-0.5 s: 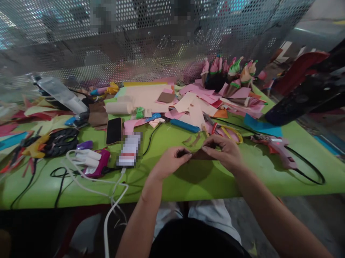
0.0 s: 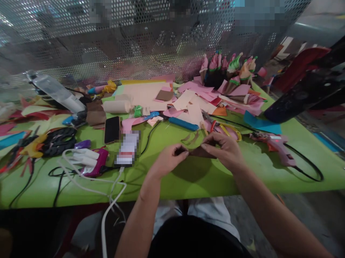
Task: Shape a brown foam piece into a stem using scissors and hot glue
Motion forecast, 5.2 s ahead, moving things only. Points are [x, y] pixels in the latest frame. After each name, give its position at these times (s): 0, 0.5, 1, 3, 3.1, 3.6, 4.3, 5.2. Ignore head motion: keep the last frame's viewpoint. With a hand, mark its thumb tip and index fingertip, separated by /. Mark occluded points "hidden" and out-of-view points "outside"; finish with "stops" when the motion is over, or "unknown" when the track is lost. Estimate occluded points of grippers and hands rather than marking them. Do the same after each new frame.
brown foam piece: [201, 152] [202, 151] [202, 151] [197, 129] [194, 128] [194, 131] stops
left hand: [189, 154]/[188, 155] [188, 152]/[188, 153] [189, 150]/[189, 152] [191, 125]/[193, 128] [188, 127]/[190, 129] [188, 128]/[189, 130] [191, 131]/[192, 133] [189, 130]/[192, 132]
right hand: [202, 145]/[203, 148] [203, 143]/[204, 145] [203, 144]/[204, 146] [188, 124]/[195, 124] [189, 125]/[194, 125] [193, 126]/[195, 127] [191, 132]/[194, 130] unknown

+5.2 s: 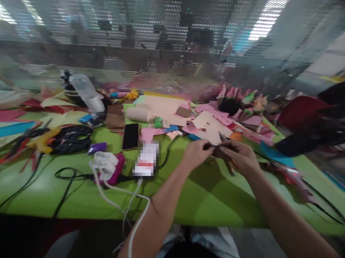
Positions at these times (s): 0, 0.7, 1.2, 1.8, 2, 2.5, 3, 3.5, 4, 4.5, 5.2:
brown foam piece: [218, 152] [218, 151] [217, 149] [217, 148] [217, 148] [218, 148] [217, 152] [216, 149] [216, 143] stops
left hand: [213, 149]/[214, 150] [212, 148]/[211, 150] [210, 147]/[211, 149] [209, 146]/[209, 149] [210, 146]/[210, 149] [211, 148]/[211, 151] [212, 150]/[213, 152] [211, 147]/[211, 149] [210, 143]/[209, 146] [210, 144]/[209, 146] [211, 145]/[215, 140]

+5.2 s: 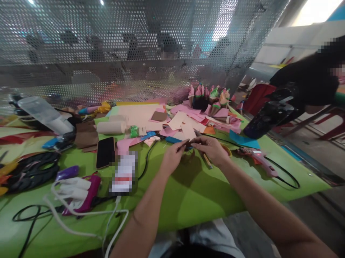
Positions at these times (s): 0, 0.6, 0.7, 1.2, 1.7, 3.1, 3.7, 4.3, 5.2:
left hand: [186, 146]/[190, 140] [190, 145]/[192, 141] [190, 145]/[192, 141] [191, 146]/[191, 141] [191, 147]/[191, 141] [189, 147]/[191, 142] [189, 149]/[189, 141] [185, 149]/[186, 153] [188, 148]/[189, 152]
right hand: [190, 145]/[190, 144] [189, 146]/[190, 148] [189, 146]/[190, 148] [189, 148]/[190, 151] [188, 147]/[189, 151] [188, 145]/[190, 151] stops

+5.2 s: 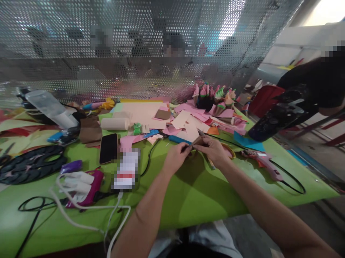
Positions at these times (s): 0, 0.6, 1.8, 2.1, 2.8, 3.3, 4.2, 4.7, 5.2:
brown foam piece: [196, 143] [194, 143] [193, 143] [195, 143] [192, 144] [191, 143] [188, 142] stops
left hand: [191, 147]/[192, 151] [189, 147]/[189, 152] [189, 146]/[192, 149] [191, 147]/[193, 149] [189, 151]/[192, 144] [189, 150]/[193, 137] [190, 142]/[188, 134] [190, 142]/[185, 138] [189, 141]/[185, 137]
right hand: [192, 146]/[195, 148] [195, 142]/[195, 145] [196, 140]/[196, 144] [193, 145]/[195, 148] [193, 144]/[192, 146] [195, 141]/[194, 145] [205, 140]/[205, 139] unknown

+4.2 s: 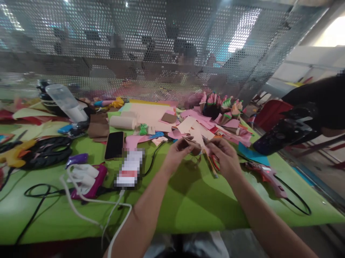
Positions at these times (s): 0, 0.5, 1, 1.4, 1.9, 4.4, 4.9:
pink hot glue gun: [268, 176] [268, 176] [268, 176] [268, 176] [285, 179] hidden [232, 157]
left hand: [196, 147]/[194, 139] [196, 147]/[190, 143] [195, 146]/[191, 142] [196, 146]/[191, 141] [198, 149]/[194, 146] stops

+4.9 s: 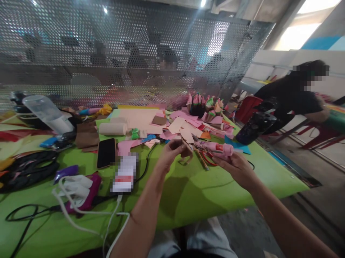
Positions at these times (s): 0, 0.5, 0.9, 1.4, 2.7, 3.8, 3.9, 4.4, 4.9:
pink hot glue gun: [218, 149] [215, 146] [216, 148] [218, 151] [252, 166] stops
left hand: [188, 146]/[184, 145] [191, 148]/[186, 147] [189, 147]/[186, 146] [186, 146]/[183, 143] [188, 145]/[189, 143] [190, 146]/[188, 146] [190, 147]/[188, 146] [191, 148]/[189, 147] [193, 149]/[191, 149]
right hand: [210, 158]/[208, 156] [207, 154]/[205, 153] [208, 156]/[206, 155] [211, 160]/[210, 160] [206, 147]/[206, 145] [192, 145]/[192, 143] [192, 145]/[193, 144] [193, 146]/[194, 145] [195, 146]/[196, 146]

